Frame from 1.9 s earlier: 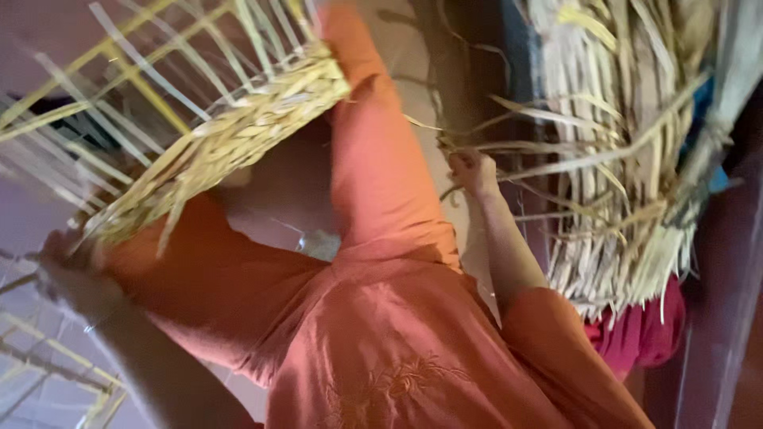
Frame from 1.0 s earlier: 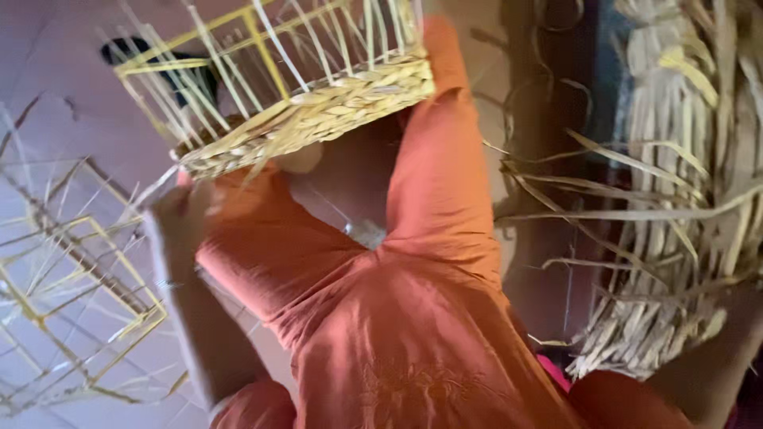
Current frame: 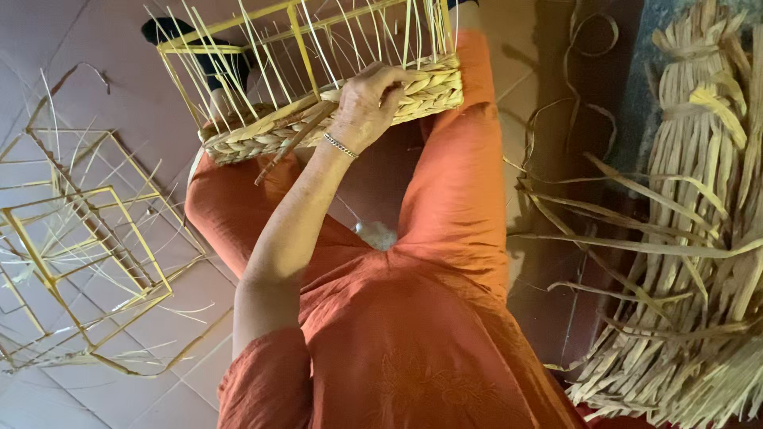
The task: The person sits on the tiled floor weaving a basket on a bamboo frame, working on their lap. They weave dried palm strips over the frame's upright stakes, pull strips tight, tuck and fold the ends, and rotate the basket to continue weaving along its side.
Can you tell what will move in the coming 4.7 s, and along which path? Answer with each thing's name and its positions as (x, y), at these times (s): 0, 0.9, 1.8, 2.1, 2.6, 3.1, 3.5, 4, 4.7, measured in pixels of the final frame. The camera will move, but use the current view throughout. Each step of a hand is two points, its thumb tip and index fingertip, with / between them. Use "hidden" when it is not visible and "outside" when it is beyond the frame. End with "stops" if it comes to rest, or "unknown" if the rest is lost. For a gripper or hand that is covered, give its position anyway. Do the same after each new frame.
partly woven basket on yellow frame: (316, 77) (334, 61) (224, 23) (225, 27) (230, 54) (293, 53) (350, 48) (233, 140) (233, 140)
dark metal scissors: hidden (481, 111) (459, 102) (461, 105) (462, 110) (486, 112) (509, 108) (517, 115) (431, 194)
left hand: (405, 88)/(412, 78) (417, 75)/(424, 69) (388, 51)/(383, 56) (397, 57)/(387, 66) (393, 60)/(395, 67) (442, 67)/(436, 72) (478, 60)/(478, 66) (449, 227)/(462, 202) (338, 225)/(308, 191)
right hand: (723, 316)/(753, 327) (468, 132)/(470, 84) (432, 121)/(425, 65) (430, 124)/(421, 65) (440, 135)/(431, 77) (479, 131)/(463, 75) (505, 137)/(502, 74) (497, 143)/(488, 92) (407, 206)/(408, 207)

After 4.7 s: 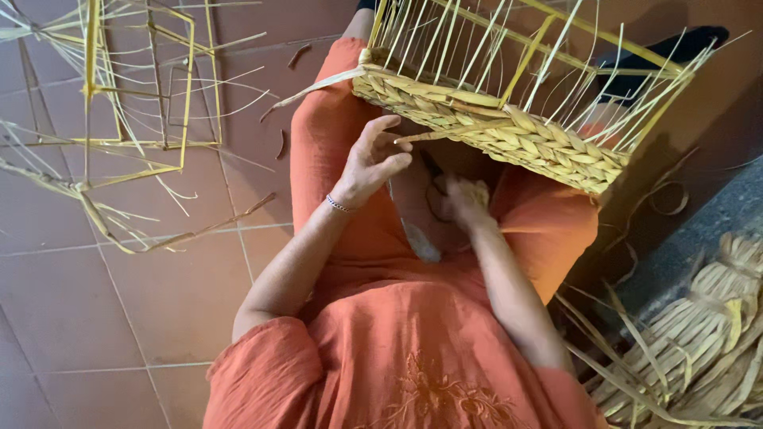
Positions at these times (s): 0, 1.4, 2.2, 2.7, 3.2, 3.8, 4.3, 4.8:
partly woven basket on yellow frame: (507, 101) (495, 41) (534, 101) (543, 91) (536, 90) (540, 107) (527, 91) (509, 71)
dark metal scissors: (439, 188) (427, 200) stops
short brown palm strip: (439, 133) (502, 43) (464, 94) (466, 106) (462, 102) (470, 117) (455, 104) hidden
left hand: (406, 162)/(398, 122) (426, 93)/(433, 74) (475, 141)/(488, 123) (446, 105)/(436, 100) (438, 92)/(431, 88) (439, 106)/(432, 100) (424, 90)/(417, 86) (468, 137)/(480, 114)
right hand: (441, 183)/(438, 184) (484, 90)/(485, 85) (493, 121)/(492, 113) (498, 105)/(503, 113) outside outside outside (531, 209)/(538, 202)

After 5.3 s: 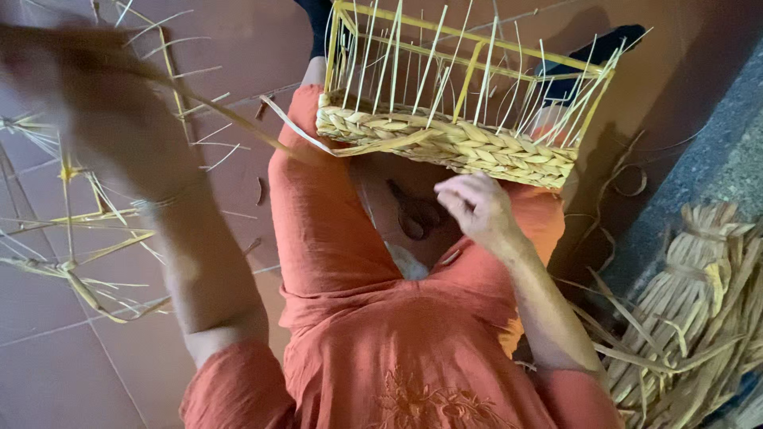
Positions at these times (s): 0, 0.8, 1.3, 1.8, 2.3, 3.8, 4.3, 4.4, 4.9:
partly woven basket on yellow frame: (455, 105) (455, 78) (453, 76) (454, 72) (459, 64) (469, 54) (466, 58) (466, 61) (473, 70)
dried palm strip: (203, 105) (324, 87) (333, 83) (322, 89) (278, 95) (336, 105) stops
left hand: (52, 64)/(87, 42) (397, 88)/(393, 80) (416, 100)/(416, 77) (389, 108)/(385, 90) (366, 63)/(361, 50) (362, 67)/(356, 66) (336, 63)/(314, 57) (336, 64)/(314, 61) (343, 73)/(321, 72)
right hand: (438, 198)/(436, 189) (430, 100)/(436, 92) (433, 105)/(435, 101) (428, 81)/(442, 57) (412, 103)/(410, 84) (424, 62)/(427, 69) (642, 133)/(653, 128) (709, 194)/(718, 192) (756, 323)/(760, 329)

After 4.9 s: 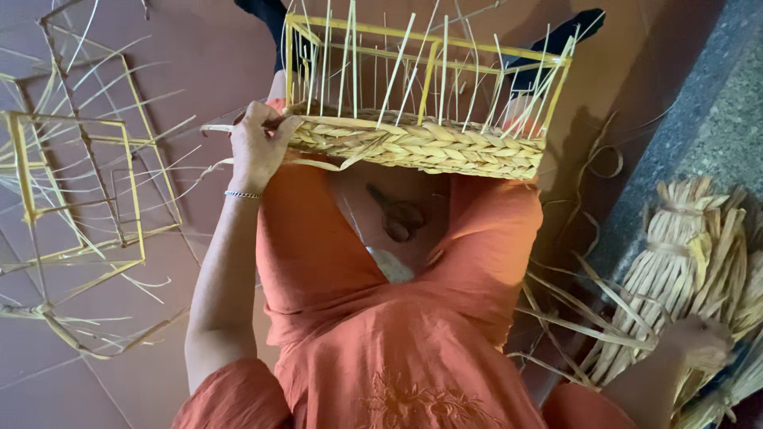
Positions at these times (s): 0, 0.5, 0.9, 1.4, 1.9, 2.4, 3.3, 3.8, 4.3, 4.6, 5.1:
partly woven basket on yellow frame: (420, 101) (413, 98) (413, 98) (403, 91) (387, 72) (379, 71) (385, 69) (390, 64) stops
dried palm strip: (310, 163) (310, 163) (310, 163) (310, 163) (310, 163) (310, 163) (219, 113) (258, 65) (248, 47) (216, 83) hidden
pale dried palm strip: hidden (600, 235) (436, 215) (308, 146) (199, 87) (193, 80) (194, 79) (191, 76) (187, 96) (184, 92) (192, 92)
left hand: (296, 119)/(275, 120) (284, 124)/(265, 110) (364, 155)/(376, 146) unknown
right hand: (708, 311)/(712, 317) (601, 211)/(617, 206) (395, 190)/(403, 171) (377, 120)/(378, 102) (357, 102)/(360, 100) (355, 114)/(356, 108) (344, 114)/(331, 96) (344, 98)/(347, 93) (338, 84)/(340, 81) (331, 92)/(331, 94) (316, 81)/(328, 87)

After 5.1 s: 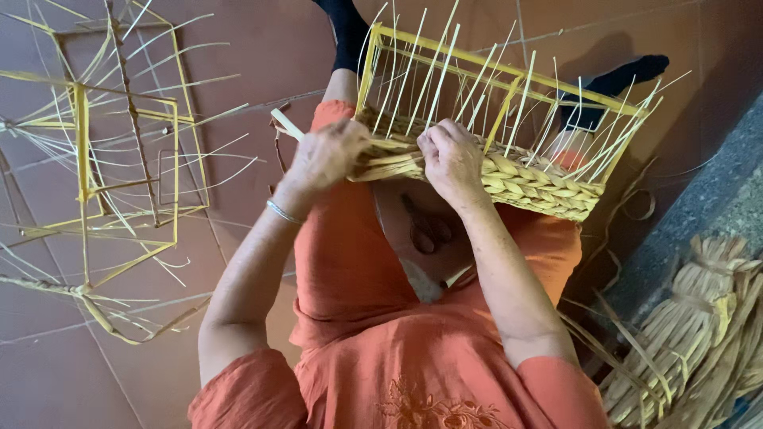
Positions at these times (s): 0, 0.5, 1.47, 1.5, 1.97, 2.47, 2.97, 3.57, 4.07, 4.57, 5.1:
partly woven basket on yellow frame: (489, 126) (473, 124) (610, 179) (615, 176) (614, 169) (584, 161) (586, 174) (601, 213) stops
pale dried palm strip: (298, 133) (331, 166) (394, 218) (396, 217) (406, 216) (387, 216) (387, 224) (345, 210) stops
wide yellowish palm strip: hidden hidden hidden hidden hidden hidden hidden (533, 229) (470, 246) (480, 243) (477, 253)
left hand: (360, 138)/(365, 135) (351, 127)/(338, 113) (408, 173)/(395, 170) (408, 172)/(395, 170) (414, 163)/(400, 163) (352, 170)/(348, 171) (355, 176)/(350, 171) (438, 208)/(444, 185) (407, 183)/(419, 171) (405, 228)/(413, 197) (404, 248)/(421, 226)
right hand: (411, 133)/(421, 140) (589, 181)/(614, 171) (576, 179)/(579, 169) (570, 177)/(572, 167) (544, 159)/(545, 154) outside (756, 414)/(760, 420) (563, 264)/(564, 257) (474, 266)/(473, 238) (495, 249)/(483, 242) (480, 254)/(478, 240)

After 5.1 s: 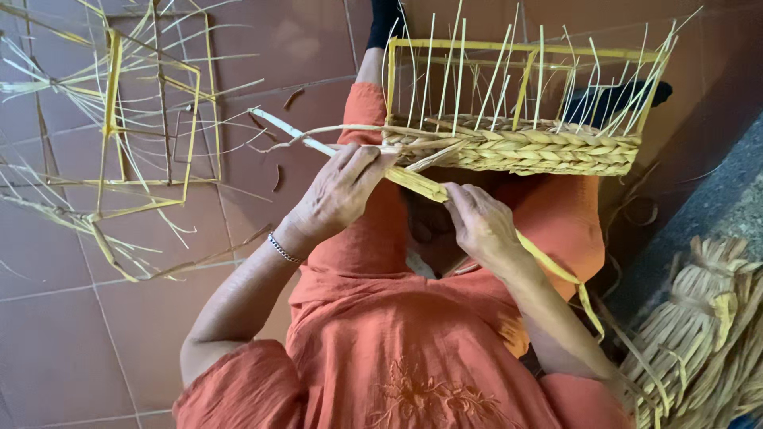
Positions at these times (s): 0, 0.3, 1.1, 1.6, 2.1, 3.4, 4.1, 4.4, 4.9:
wide yellowish palm strip: (441, 194) (445, 199) (440, 198) (431, 190) (443, 195) (437, 150) (467, 188) (468, 189) (470, 180)
left hand: (371, 180)/(386, 156) (379, 209)/(384, 201) (387, 205)/(386, 197) (384, 194)/(391, 179) (426, 208)/(425, 192) (395, 142)/(402, 125) (408, 182)/(420, 141) (401, 169)/(417, 150) (425, 190)/(423, 191)
right hand: (449, 204)/(446, 188) (456, 197)/(453, 192) (448, 195)/(445, 189) (438, 200)/(435, 187) (444, 191)/(442, 179) (447, 160)/(447, 149) (473, 210)/(473, 163) (481, 209)/(474, 183) (480, 185)/(476, 170)

